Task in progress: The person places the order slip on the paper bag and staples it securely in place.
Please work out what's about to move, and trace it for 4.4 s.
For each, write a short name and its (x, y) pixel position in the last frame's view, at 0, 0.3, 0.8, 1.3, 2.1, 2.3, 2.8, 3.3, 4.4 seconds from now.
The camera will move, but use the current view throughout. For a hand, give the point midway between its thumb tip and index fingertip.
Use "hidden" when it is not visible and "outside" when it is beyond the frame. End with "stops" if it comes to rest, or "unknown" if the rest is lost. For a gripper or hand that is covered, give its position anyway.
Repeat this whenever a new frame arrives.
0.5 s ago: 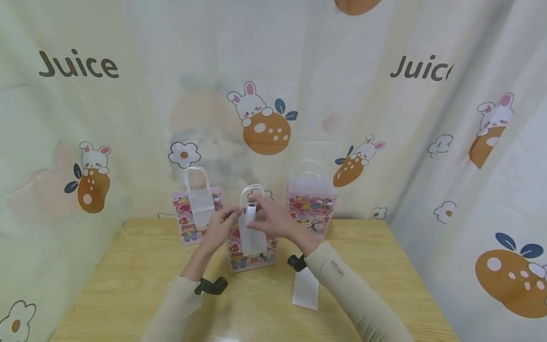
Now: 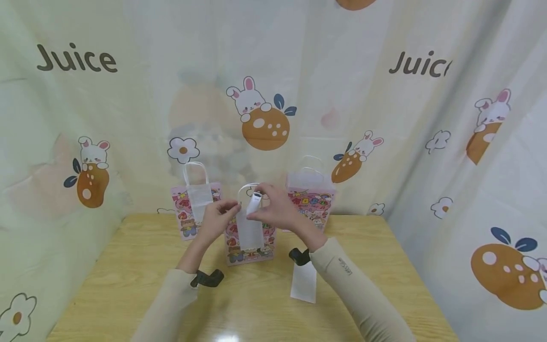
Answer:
white stapler: (254, 203) (262, 197) (276, 209) (287, 218) (307, 233) (308, 235) (311, 237) (330, 250) (364, 271)
pink paper gift bag with slip attached: (250, 237) (250, 236) (250, 233) (253, 221) (254, 211) stops
left hand: (250, 204) (251, 202) (254, 196) (255, 188) (256, 176) (255, 175) (248, 186) (259, 230) (291, 266)
right hand: (260, 204) (265, 197) (279, 205) (291, 218) (309, 230) (310, 231) (313, 234) (331, 246) (367, 266)

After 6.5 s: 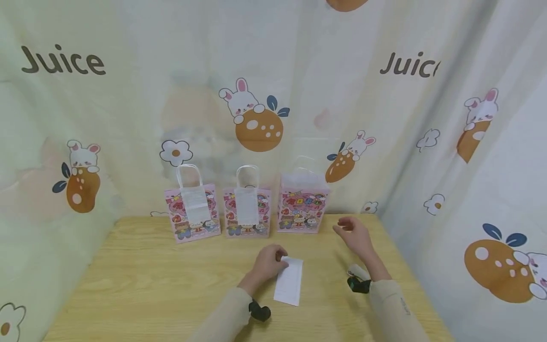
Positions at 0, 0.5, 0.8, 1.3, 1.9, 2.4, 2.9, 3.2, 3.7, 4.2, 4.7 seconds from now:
pink paper gift bag: (302, 207) (302, 206) (302, 205) (299, 210) (295, 232) (278, 245) (263, 252) (257, 255) stops
white order slip: (289, 280) (286, 281) (283, 270) (284, 235) (284, 232) (276, 245) (261, 250) (256, 252) stops
left hand: (296, 256) (293, 253) (292, 242) (290, 219) (289, 217) (280, 229) (264, 230) (261, 230) stops
right hand: (344, 222) (335, 192) (332, 188) (329, 199) (328, 220) (311, 232) (291, 234) (286, 236) (278, 233) stops

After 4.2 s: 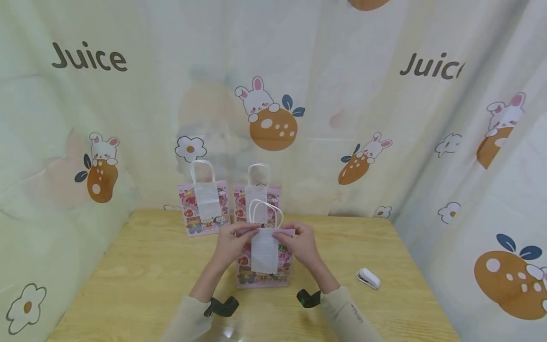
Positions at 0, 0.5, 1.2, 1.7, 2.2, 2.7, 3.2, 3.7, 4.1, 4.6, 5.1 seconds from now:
white stapler: (368, 278) (368, 278) (368, 278) (369, 279) (369, 278) (368, 276) (348, 260) (322, 249) (297, 231) (287, 219) (278, 218)
pink paper gift bag: (264, 257) (265, 258) (265, 258) (265, 259) (265, 258) (270, 252) (272, 246) stops
white order slip: (265, 251) (265, 251) (264, 250) (264, 252) (265, 251) (270, 243) stops
left hand: (267, 228) (269, 228) (267, 227) (268, 229) (268, 226) (272, 220) stops
right hand: (286, 232) (287, 233) (353, 244) (380, 270) (377, 275) (376, 276) (355, 257) (330, 241) (309, 222) (291, 214) (282, 216)

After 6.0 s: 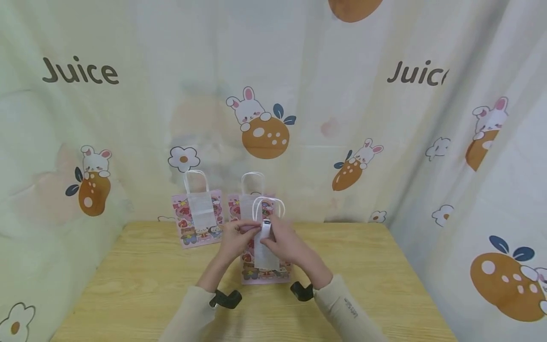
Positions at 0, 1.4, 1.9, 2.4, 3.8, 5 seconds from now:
white stapler: (266, 229) (268, 227) (266, 230) (264, 230) (314, 231) (366, 270)
pink paper gift bag: (267, 255) (267, 254) (265, 255) (263, 263) (270, 269) (270, 271)
left hand: (270, 225) (278, 228) (275, 231) (274, 232) (264, 220) (255, 243)
right hand: (272, 230) (275, 232) (272, 234) (270, 233) (314, 230) (367, 263)

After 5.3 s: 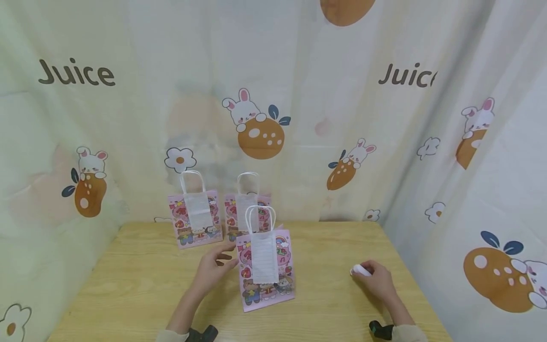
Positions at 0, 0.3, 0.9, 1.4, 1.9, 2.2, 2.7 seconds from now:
pink paper gift bag: (266, 269) (266, 269) (266, 269) (272, 265) (285, 253) (287, 252) (303, 239)
white order slip: (265, 258) (265, 258) (265, 258) (271, 253) (285, 248) (287, 245) (302, 234)
left hand: (248, 249) (247, 253) (252, 268) (260, 266) (277, 258) (282, 254) (296, 247)
right hand: (363, 266) (364, 268) (314, 253) (303, 260) (314, 252) (318, 251) (328, 238)

